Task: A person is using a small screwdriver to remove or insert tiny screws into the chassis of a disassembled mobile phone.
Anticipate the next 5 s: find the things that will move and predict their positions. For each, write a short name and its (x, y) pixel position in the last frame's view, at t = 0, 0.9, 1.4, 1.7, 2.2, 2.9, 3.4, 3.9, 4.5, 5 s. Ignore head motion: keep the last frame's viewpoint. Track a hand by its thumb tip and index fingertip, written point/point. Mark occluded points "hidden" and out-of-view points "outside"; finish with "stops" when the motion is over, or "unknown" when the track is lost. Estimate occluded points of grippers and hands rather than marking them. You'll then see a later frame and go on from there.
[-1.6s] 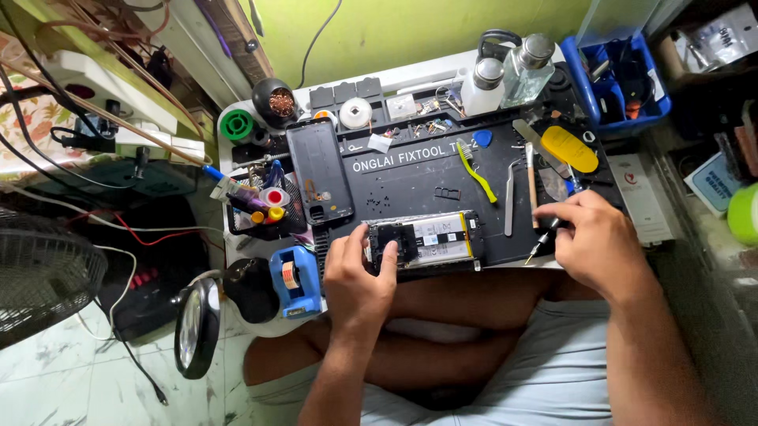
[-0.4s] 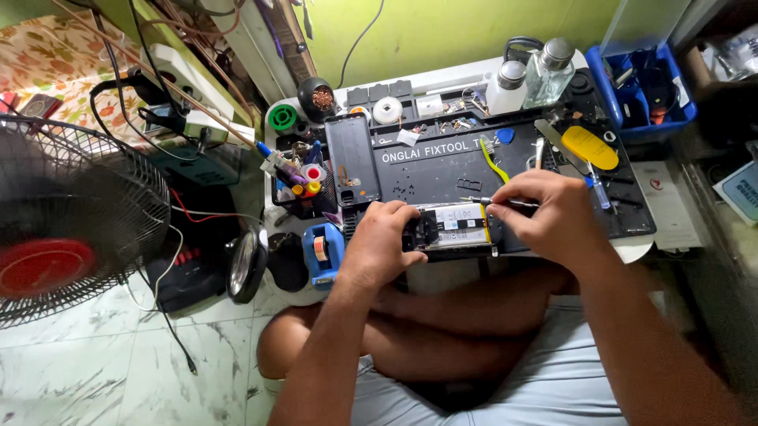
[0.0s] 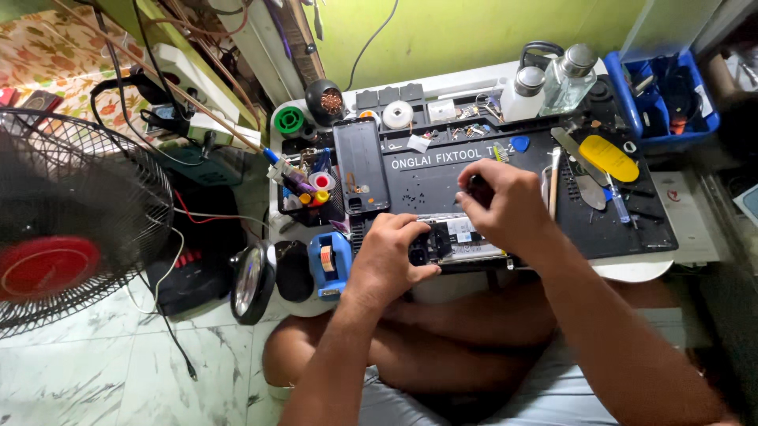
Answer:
small black precision screwdriver: (476, 187) (469, 178) (474, 196) (475, 199) (474, 201) (474, 206) (471, 205) (461, 208) (437, 206) (437, 203)
left hand: (439, 271)/(428, 229) (435, 222)/(416, 199) (440, 227)/(434, 219) (433, 222)/(431, 219) (433, 224)/(431, 223) (433, 226)/(431, 223) (434, 230)/(430, 224) stops
right hand: (460, 196)/(463, 187) (462, 172)/(457, 173) (471, 193)/(467, 193) (471, 194)/(470, 194) (467, 200)/(468, 198) (461, 209)/(464, 206) (457, 205)/(460, 205) (448, 206)/(453, 204) (428, 211)/(424, 202) (429, 209)/(424, 198)

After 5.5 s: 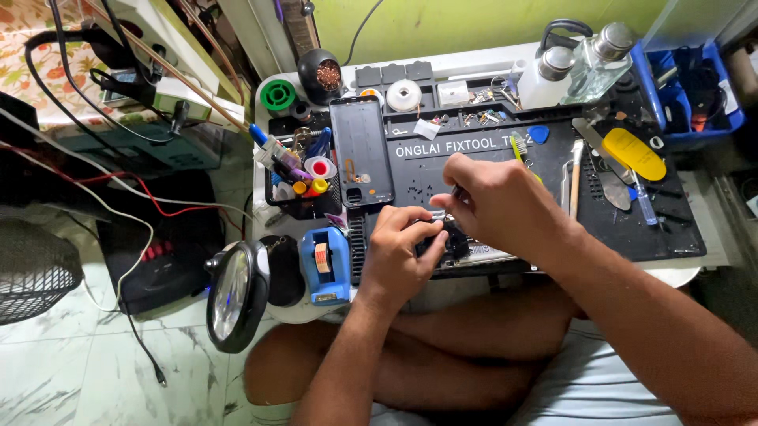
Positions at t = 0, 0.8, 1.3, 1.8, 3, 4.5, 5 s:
small black precision screwdriver: (456, 196) (462, 149) (471, 194) (474, 198) (478, 207) (461, 211) (464, 180)
left hand: (444, 233)/(442, 229) (444, 233)/(442, 226) (431, 215)/(426, 210) (433, 217)/(429, 217) (445, 240)/(440, 225) (447, 238)/(445, 233) (434, 235)/(436, 226)
right hand: (448, 201)/(450, 184) (448, 152)/(463, 135) (457, 201)/(465, 179) (458, 202)/(464, 177) (466, 214)/(460, 187) (460, 220)/(455, 205) (454, 180)/(463, 161)

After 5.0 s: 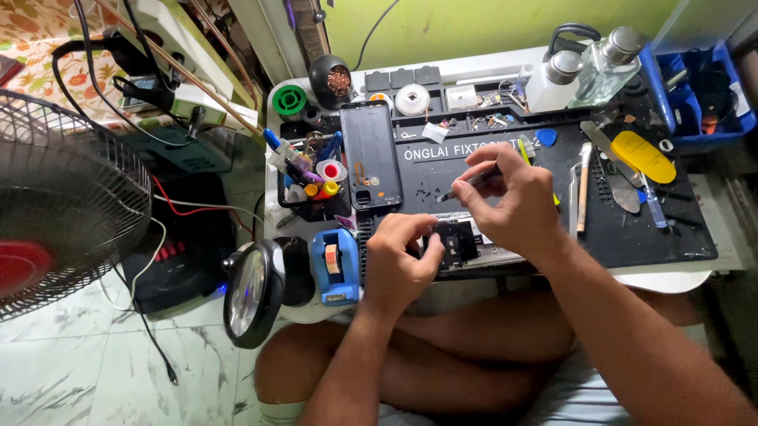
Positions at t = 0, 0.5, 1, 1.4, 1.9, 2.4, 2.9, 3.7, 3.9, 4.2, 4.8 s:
small black precision screwdriver: (471, 183) (485, 198) (486, 203) (487, 205) (486, 207) (506, 229) (490, 243) (477, 251) stops
left hand: (442, 238)/(444, 228) (445, 224)/(442, 220) (447, 229)/(443, 225) (447, 230)/(443, 226) (446, 231)/(444, 226) (457, 251)/(446, 228) (456, 255)/(447, 233) (455, 253)/(444, 244) (454, 253)/(443, 248) (454, 255)/(441, 251) (453, 254)/(440, 254)
right hand: (462, 184)/(471, 165) (475, 197)/(485, 176) (471, 207)/(476, 184) (471, 213)/(472, 188) (470, 215)/(471, 187) (491, 236)/(488, 208) (479, 250)/(468, 227) (464, 262)/(457, 246) (468, 262)/(455, 246) (469, 258)/(469, 242) (467, 262)/(461, 246)

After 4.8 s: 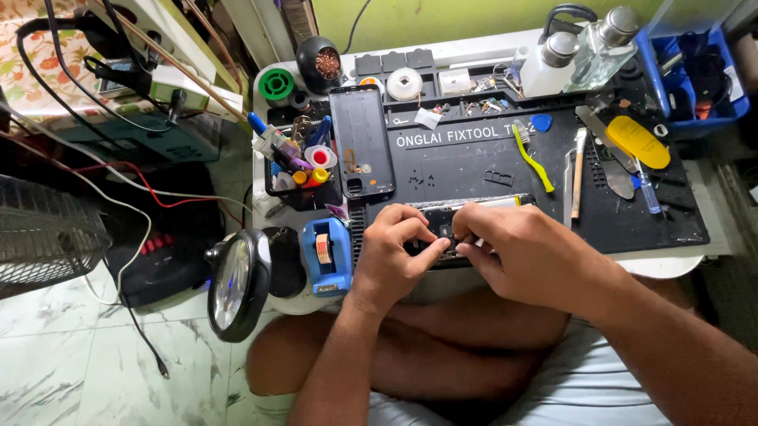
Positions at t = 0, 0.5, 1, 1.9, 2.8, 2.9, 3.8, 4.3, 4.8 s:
small black precision screwdriver: (468, 238) (471, 170) (477, 189) (470, 193) (436, 192) (428, 190) (421, 192) (420, 189) (443, 149)
left hand: (447, 242)/(435, 242) (443, 238)/(432, 240) (431, 219)/(427, 200) (436, 224)/(432, 212) (417, 233)/(409, 181) (417, 232)/(409, 181) (418, 234)/(396, 192) (422, 234)/(416, 234) (420, 232)/(416, 234)
right hand: (462, 249)/(456, 233) (457, 174)/(467, 154) (463, 192)/(474, 168) (458, 196)/(458, 172) (423, 192)/(422, 174) (418, 201)/(409, 174) (418, 200)/(416, 177) (416, 204)/(412, 188) (433, 155)/(436, 136)

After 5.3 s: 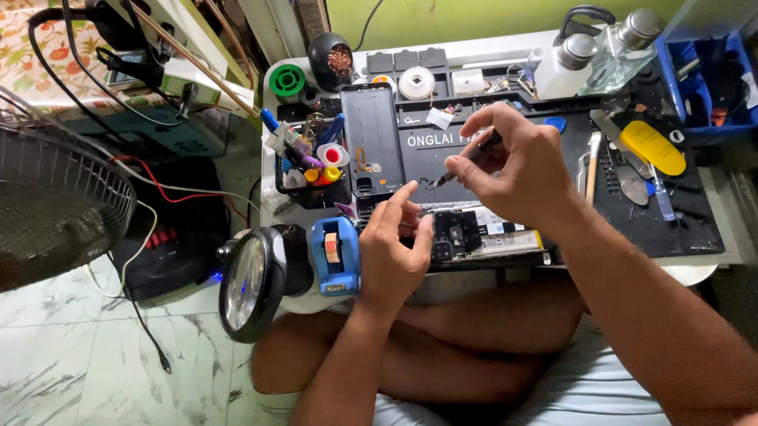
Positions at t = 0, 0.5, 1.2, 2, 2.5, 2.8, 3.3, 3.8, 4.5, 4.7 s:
small black precision screwdriver: (467, 159) (468, 173) (470, 180) (445, 222) (441, 218) (441, 216) (440, 216) (472, 167) (471, 177) (475, 174)
left hand: (424, 221)/(414, 186) (432, 212)/(429, 205) (431, 212)/(428, 208) (413, 219)/(418, 193) (414, 219)/(419, 192) (417, 218)/(419, 193) (417, 219)/(422, 196) (426, 221)/(426, 204) (430, 212)/(426, 198) (434, 212)/(431, 205)
right hand: (456, 160)/(465, 138) (455, 176)/(463, 151) (458, 189)/(454, 163) (441, 229)/(436, 216) (433, 229)/(433, 204) (435, 230)/(427, 214) (436, 228)/(437, 211) (459, 167)/(465, 144) (459, 177)/(468, 152) (457, 179)/(467, 153)

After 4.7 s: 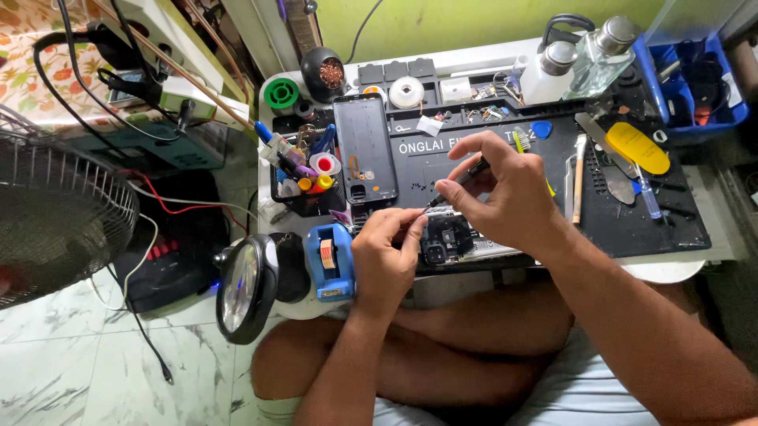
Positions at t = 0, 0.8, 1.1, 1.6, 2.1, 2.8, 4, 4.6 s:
small black precision screwdriver: (462, 179) (461, 187) (461, 188) (464, 195) (477, 230) (460, 243) (459, 240) (481, 166)
left hand: (425, 216)/(422, 210) (426, 217)/(424, 213) (429, 218)/(425, 214) (436, 228)/(427, 215) (429, 230)/(423, 213) stops
right hand: (445, 184)/(453, 159) (445, 194)/(449, 165) (444, 194)/(446, 167) (450, 201)/(449, 172) (461, 240)/(452, 213) (446, 249)/(440, 228) (449, 248)/(448, 237) (467, 167)/(479, 148)

